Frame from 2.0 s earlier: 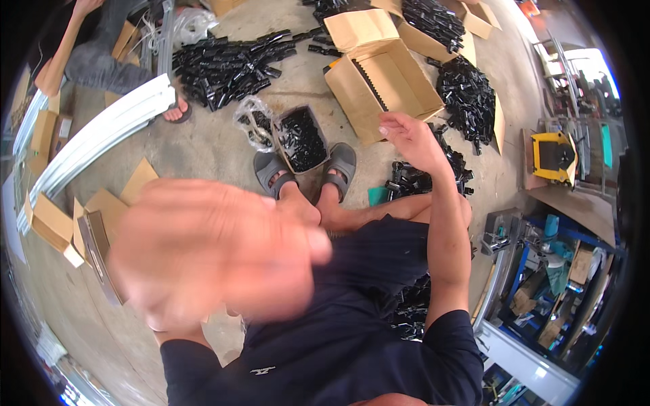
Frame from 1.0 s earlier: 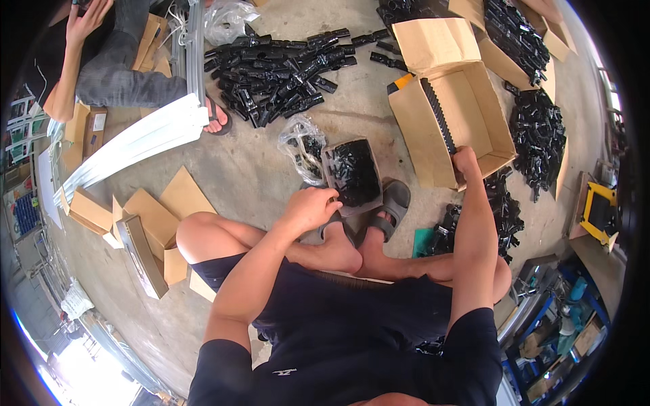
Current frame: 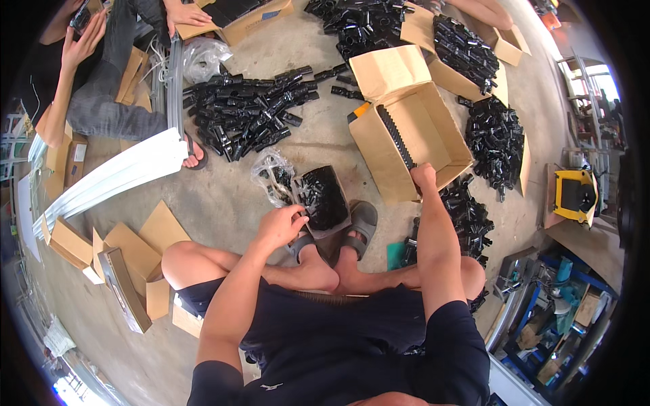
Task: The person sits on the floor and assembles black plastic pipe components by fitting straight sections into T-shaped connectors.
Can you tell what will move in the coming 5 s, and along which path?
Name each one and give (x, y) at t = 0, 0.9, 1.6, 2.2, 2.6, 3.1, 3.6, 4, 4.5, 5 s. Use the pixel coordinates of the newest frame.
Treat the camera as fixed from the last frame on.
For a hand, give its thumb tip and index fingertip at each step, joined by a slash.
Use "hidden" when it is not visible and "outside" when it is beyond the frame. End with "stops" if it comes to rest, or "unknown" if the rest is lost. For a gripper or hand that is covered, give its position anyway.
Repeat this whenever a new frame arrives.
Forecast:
black pipe connector half: hidden (336, 201) (313, 196) (304, 193) (315, 198) (320, 189) (326, 207) (338, 213) (332, 195) (321, 184)
black pipe clamp section: hidden hidden hidden hidden hidden (362, 191) (356, 222) (360, 227) (349, 213) (338, 202)
long black jointed connector: (347, 93) (347, 93) (351, 94) (312, 132) stops
left hand: (306, 219)/(303, 212) (325, 200)/(335, 196) (322, 198)/(328, 197) (296, 181)/(313, 189) (310, 190)/(322, 190) (315, 194)/(333, 186) (329, 222)/(341, 216) (347, 240)/(346, 220) (333, 223)/(332, 202) (327, 215)/(325, 194)
right hand: (417, 169)/(420, 171) (345, 205)/(345, 195) (349, 104)/(351, 97) (347, 125)/(348, 118) (425, 172)/(426, 170) (359, 197)/(363, 186) (347, 225)/(349, 216) (354, 236)/(352, 216) (342, 219)/(343, 200) (335, 205)/(338, 183)

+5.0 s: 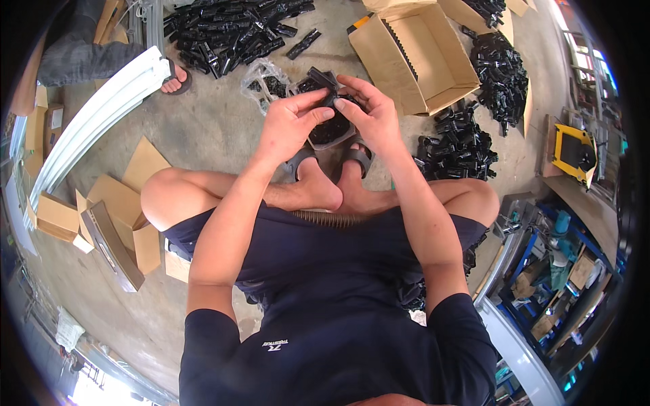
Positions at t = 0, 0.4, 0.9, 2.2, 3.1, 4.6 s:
black pipe connector half: (322, 80) (300, 84) hidden (323, 86) (306, 57) (242, 54)
black pipe clamp section: (342, 99) (321, 94) hidden (335, 78) (330, 77) (246, 63)
left hand: (330, 112)/(326, 93) (309, 94)/(291, 74) (316, 95)/(302, 59) (325, 104)/(318, 57) (313, 85)/(305, 66) (231, 60)/(234, 54)
right hand: (339, 102)/(341, 80) (332, 122)/(332, 125) (332, 126)/(335, 125) (341, 92)/(338, 88) (373, 62)/(374, 50) (276, 113)/(281, 109)

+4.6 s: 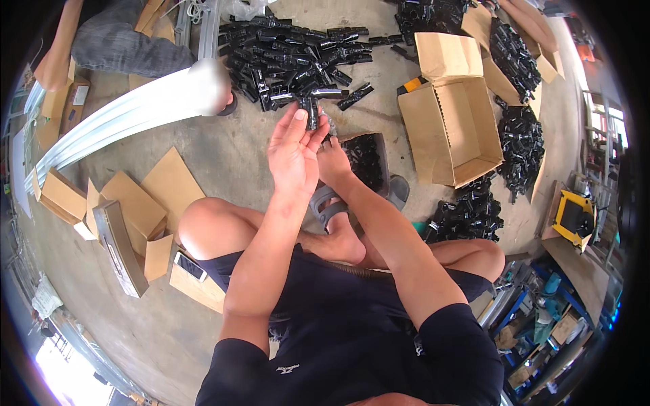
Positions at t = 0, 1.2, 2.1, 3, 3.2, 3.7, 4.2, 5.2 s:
black pipe connector half: (310, 110) (395, 197) (385, 202) (377, 192) (373, 191) (347, 186) (346, 162) (363, 213)
black pipe clamp section: (313, 121) (428, 200) (422, 204) (413, 197) (408, 197) (387, 215) (386, 175) (385, 238)
long black jointed connector: (355, 96) (355, 96) (355, 96) (355, 96) (355, 96) (355, 96) (350, 100) (379, 225)
left hand: (299, 114)/(301, 105) (400, 218)/(395, 196) (393, 223)/(388, 200) (386, 214)/(381, 196) (381, 212)/(375, 192) (356, 230)/(359, 166) (354, 174)/(363, 151) (365, 230)/(378, 207)
right hand: (315, 159)/(319, 156) (420, 214)/(420, 206) (416, 219)/(412, 214) (405, 206)/(399, 204) (403, 203)/(395, 205) (399, 135)/(395, 140) (362, 100)/(360, 91) (388, 240)/(395, 211)

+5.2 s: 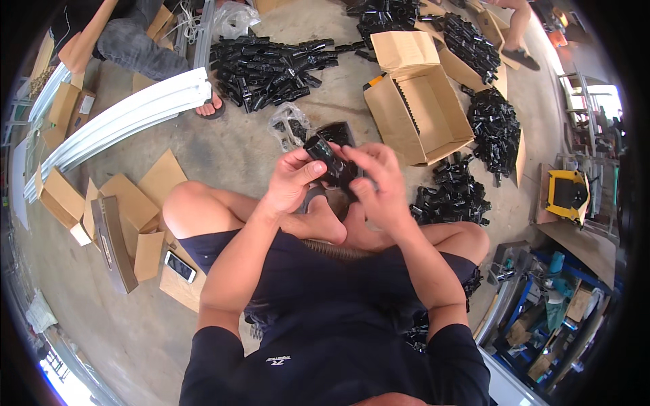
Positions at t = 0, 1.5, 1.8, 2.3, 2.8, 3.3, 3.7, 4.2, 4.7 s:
black pipe connector half: (321, 152) (340, 182) (338, 183) (332, 145) (326, 138) (323, 139) (331, 142) (334, 147) (338, 159)
black pipe clamp section: (345, 176) (369, 179) (366, 176) (334, 127) (307, 113) hidden hidden hidden (357, 152)
long black jointed connector: (336, 162) (355, 176) (353, 175) (338, 136) (317, 126) (328, 132) (336, 136) (337, 141) (346, 154)
left hand: (324, 166)/(336, 151) (352, 195)/(359, 164) (350, 194)/(358, 172) (323, 149)/(333, 134) (306, 125)/(317, 122) (327, 149)/(321, 132) (332, 154)/(326, 135) (333, 162)/(330, 143) (345, 167)/(346, 149)
right hand: (348, 178)/(348, 145) (365, 191)/(369, 158) (362, 189)/(368, 160) (338, 130)/(337, 116) (329, 167)/(331, 165) (340, 152)/(339, 149) (351, 146)/(348, 137) (345, 157)/(338, 146) (359, 160)/(357, 138)

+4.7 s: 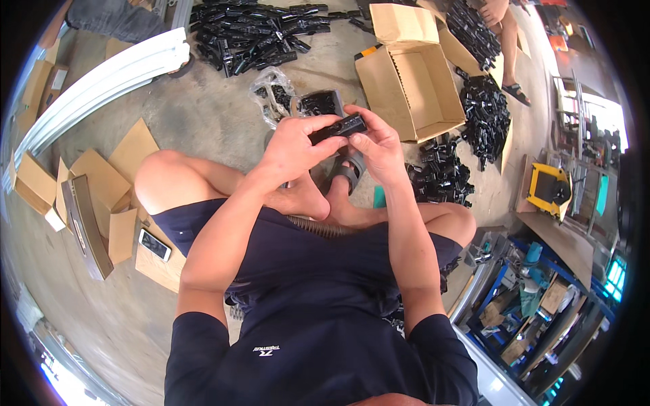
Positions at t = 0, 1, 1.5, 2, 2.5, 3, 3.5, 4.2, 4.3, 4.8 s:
black pipe connector half: (329, 132) (318, 118) (336, 141) (340, 141) (255, 91) (288, 88) (299, 94) (339, 139) (350, 143) (377, 154)
black pipe clamp section: (350, 126) (343, 107) (347, 112) (343, 109) (226, 66) (272, 60) (281, 63) (333, 116) (343, 117) (378, 119)
long black jointed connector: (339, 127) (330, 110) (336, 122) (337, 121) (240, 82) (279, 80) (288, 86) (341, 126) (350, 128) (383, 135)
left hand: (337, 141)/(338, 121) (327, 123)/(331, 99) (329, 126)/(335, 107) (328, 125)/(333, 106) (212, 83)/(231, 70) (266, 74)/(273, 64) (276, 78)/(281, 68) (328, 127)/(329, 116) (337, 128)/(337, 115) (373, 136)/(368, 113)
right hand: (353, 135)/(352, 110) (341, 116)/(338, 99) (347, 119)/(343, 108) (342, 111)/(340, 106) (276, 104)/(276, 101) (277, 114)/(276, 111) (301, 112)/(295, 104) (393, 140)/(390, 131) (393, 140)/(391, 131) (399, 144)/(399, 134)

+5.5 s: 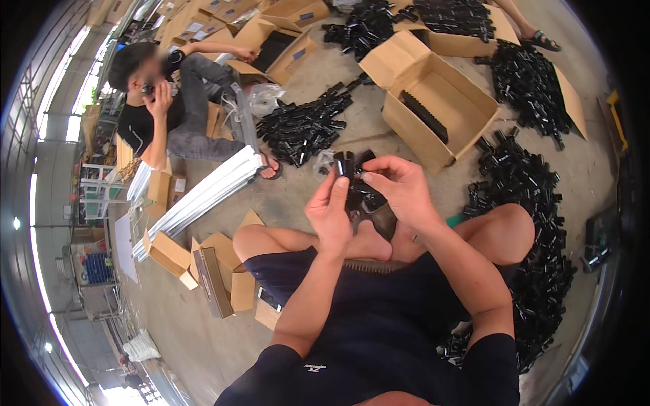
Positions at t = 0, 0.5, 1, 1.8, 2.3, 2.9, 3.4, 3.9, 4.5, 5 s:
black pipe clamp section: (343, 165) (353, 167) (355, 171) (355, 174) (353, 173) (356, 174) (354, 177) (356, 175) (351, 174) (350, 173)
left hand: (342, 180)/(339, 163) (353, 182)/(344, 166) (355, 185)/(345, 166) (355, 188)/(345, 170) (354, 187)/(345, 169) (356, 190)/(345, 170) (353, 193)/(343, 173) (355, 192)/(345, 172) (349, 191)/(340, 172) (349, 190)/(341, 170)
right hand: (367, 176)/(364, 169) (368, 177)/(367, 172) (371, 180)/(369, 180) (370, 186)/(369, 183) (369, 185)/(368, 181) (373, 186)/(371, 183) (373, 188)/(373, 183) (373, 189)/(372, 183) (367, 187)/(369, 184) (368, 185)/(370, 182)

